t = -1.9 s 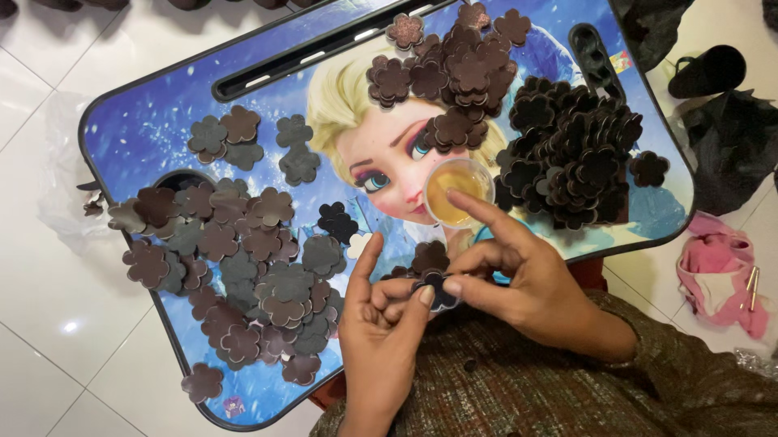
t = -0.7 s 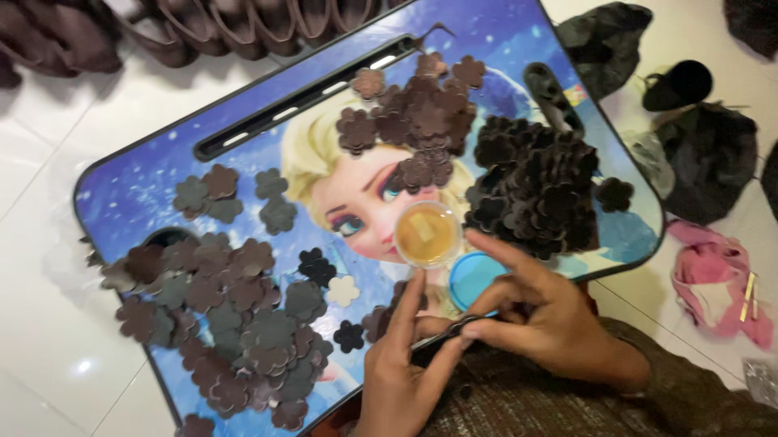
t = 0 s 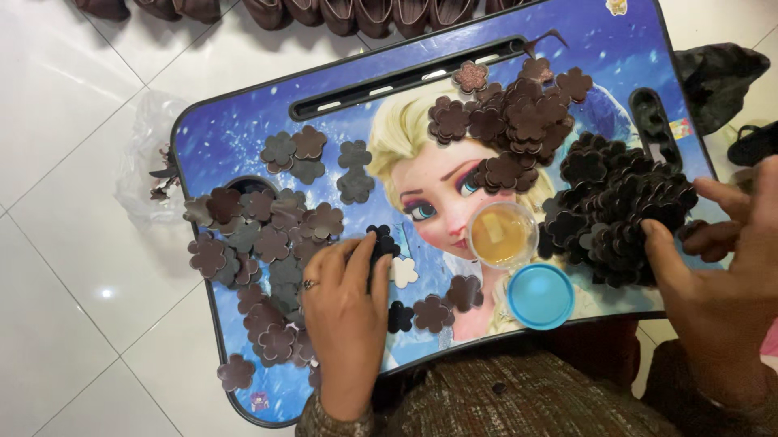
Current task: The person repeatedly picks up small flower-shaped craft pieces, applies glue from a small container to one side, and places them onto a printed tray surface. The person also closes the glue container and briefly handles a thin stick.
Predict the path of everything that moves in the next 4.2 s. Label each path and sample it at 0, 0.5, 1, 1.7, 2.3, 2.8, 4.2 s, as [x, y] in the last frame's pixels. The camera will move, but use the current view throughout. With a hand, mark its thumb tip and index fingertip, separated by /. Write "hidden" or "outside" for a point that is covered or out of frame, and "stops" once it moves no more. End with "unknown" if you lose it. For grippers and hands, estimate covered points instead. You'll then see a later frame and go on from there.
small black flower with white back: [378, 237] [381, 274] [453, 302] [454, 314] [449, 309] [479, 338] [506, 304]
left hand: [385, 260]/[369, 239] [377, 286]/[372, 274] [436, 317]/[405, 262] [431, 323]/[382, 256] [423, 318]/[371, 256] [444, 343]/[418, 270] [381, 333]/[367, 309]
right hand: [651, 219]/[763, 154] [538, 313]/[521, 278] [512, 336]/[486, 315] [490, 324]/[462, 306] [484, 349]/[454, 324] [491, 345]/[501, 310] [518, 315]/[545, 250]

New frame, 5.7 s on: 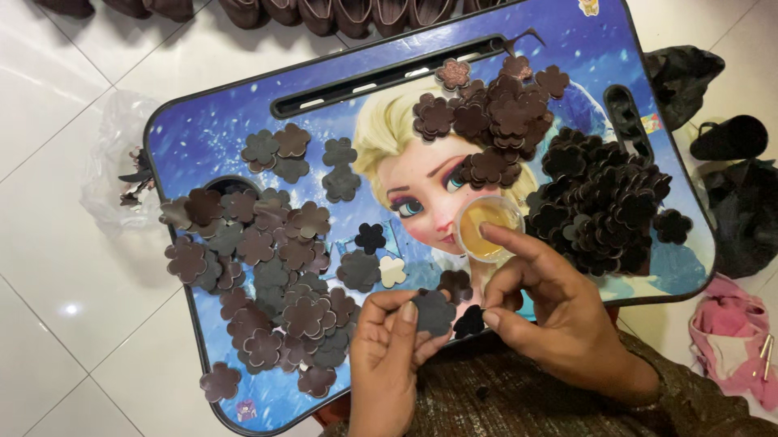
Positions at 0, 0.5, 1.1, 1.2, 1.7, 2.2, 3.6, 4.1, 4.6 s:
small black flower with white back: [470, 322] [486, 322] [485, 318] [482, 320] [466, 310] [452, 309] stops
large brown flower with grey back: [432, 312] [453, 320] [430, 309] [440, 310] [454, 310] stops
left hand: [408, 308]/[415, 298] [439, 322]/[435, 280] [433, 323]/[410, 274] [438, 321]/[413, 272] [409, 308]/[424, 267] [406, 309]/[419, 268] [440, 316]/[413, 262] [448, 324]/[398, 268] [452, 322]/[405, 264]
right hand: [489, 321]/[488, 231] [503, 321]/[504, 225] [505, 318]/[510, 217] [502, 320]/[505, 221] [487, 310]/[498, 214] [476, 314]/[489, 218] [469, 316]/[472, 228] [481, 319]/[484, 226] [473, 317]/[477, 229]

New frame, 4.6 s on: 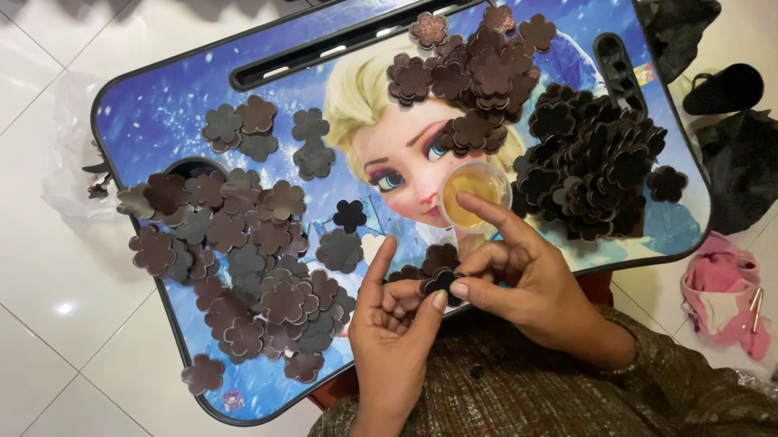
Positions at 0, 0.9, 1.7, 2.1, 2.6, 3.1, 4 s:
small black flower with white back: [440, 284] [442, 285] [442, 290] [457, 305] [467, 306] [478, 291] hidden
large brown flower with grey back: [439, 284] [441, 285] [440, 290] [455, 306] [466, 307] [477, 292] hidden
left hand: [440, 298]/[390, 241] [440, 296]/[392, 241] [438, 300]/[396, 247] [438, 305]/[400, 254] [447, 300]/[408, 245] [472, 302]/[435, 247] [290, 304]/[253, 288]
right hand: [461, 292]/[463, 200] [468, 282]/[474, 194] [461, 298]/[470, 200] [460, 326]/[461, 218] [481, 326]/[494, 222] [502, 307]/[523, 204] [649, 164]/[671, 137]

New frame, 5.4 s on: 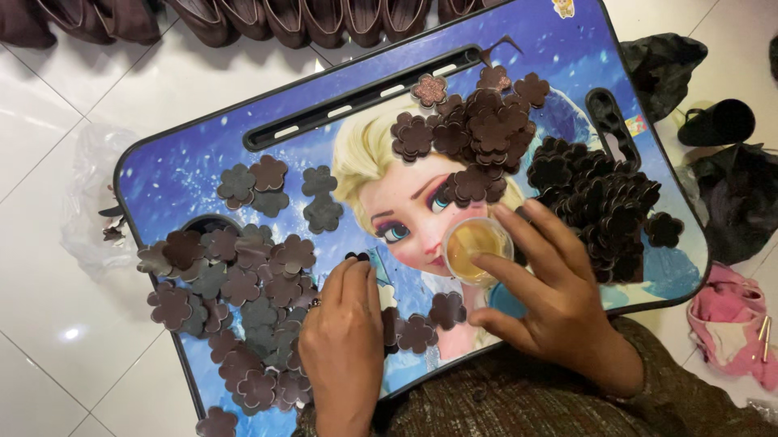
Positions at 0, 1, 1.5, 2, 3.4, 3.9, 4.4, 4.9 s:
small black flower with white back: [357, 260] [434, 305] [462, 324] [463, 323] [479, 321] [464, 336] [469, 335] [463, 353]
large brown flower with grey back: hidden hidden hidden hidden [385, 324] [387, 328] [440, 329] [461, 354]
left hand: [373, 275]/[360, 266] [409, 313]/[413, 312] [439, 330]/[438, 331] [436, 324]/[441, 326] [389, 337]/[366, 318] [391, 341]/[376, 337] [392, 328]/[418, 289] [417, 333]/[424, 290]
right hand: [468, 319]/[480, 253] [535, 397]/[517, 360] [495, 338]/[472, 330] [497, 346]/[471, 337] [506, 326]/[519, 278] [492, 338]/[494, 285] [495, 327]/[483, 249] [481, 343]/[462, 255]

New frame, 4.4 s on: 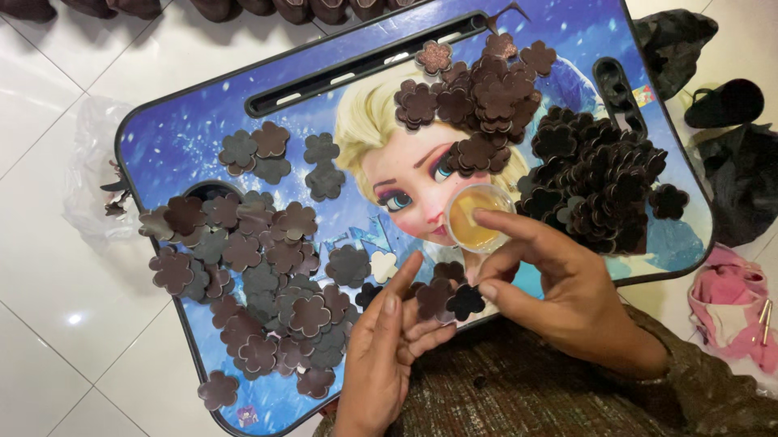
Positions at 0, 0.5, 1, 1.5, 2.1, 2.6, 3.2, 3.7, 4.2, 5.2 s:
small black flower with white back: [464, 301] [458, 321] [456, 324] [453, 321] [458, 309] [465, 306] [464, 312] [467, 308] [468, 304] [456, 308]
large brown flower with grey back: [436, 299] [456, 323] [454, 325] [451, 322] [455, 310] [463, 306] [463, 311] [466, 309] [468, 306] [455, 310]
left hand: [389, 296]/[415, 261] [413, 301]/[421, 263] [421, 305]/[422, 260] [453, 328]/[419, 259] [455, 326]/[416, 256] [450, 316]/[404, 251] [447, 317]/[405, 255] [462, 321]/[415, 256] [459, 315]/[428, 263] [449, 318]/[417, 265]
right hand: [491, 294]/[480, 217] [476, 311]/[459, 223] [472, 314]/[450, 229] [472, 314]/[452, 232] [475, 314]/[470, 225] [480, 306]/[478, 217] [483, 319]/[473, 228] [483, 320]/[474, 229] [478, 322]/[474, 229] [491, 318]/[480, 232]

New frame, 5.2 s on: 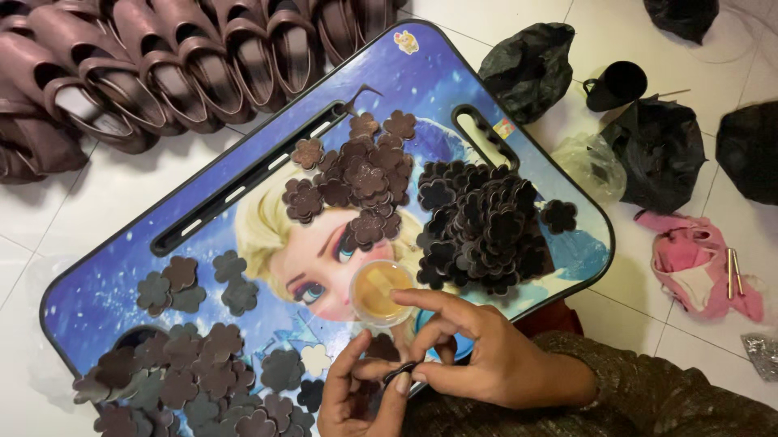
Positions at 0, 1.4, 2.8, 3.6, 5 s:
small black flower with white back: [401, 370] [460, 257] hidden hidden hidden
large brown flower with grey back: [401, 373] [460, 258] hidden hidden hidden
large brown flower with grey back: [239, 295] [241, 282] [257, 317] stops
small black flower with white back: [315, 359] [315, 359] [320, 345] [352, 378] [365, 349]
left hand: [408, 376]/[364, 332] [257, 283]/[236, 268] [317, 347]/[303, 337] [354, 380]/[336, 385] [367, 370]/[354, 359]
right hand: [424, 379]/[397, 294] [477, 260]/[506, 175] [431, 301]/[422, 230] [428, 321]/[419, 252] [412, 332]/[411, 296]

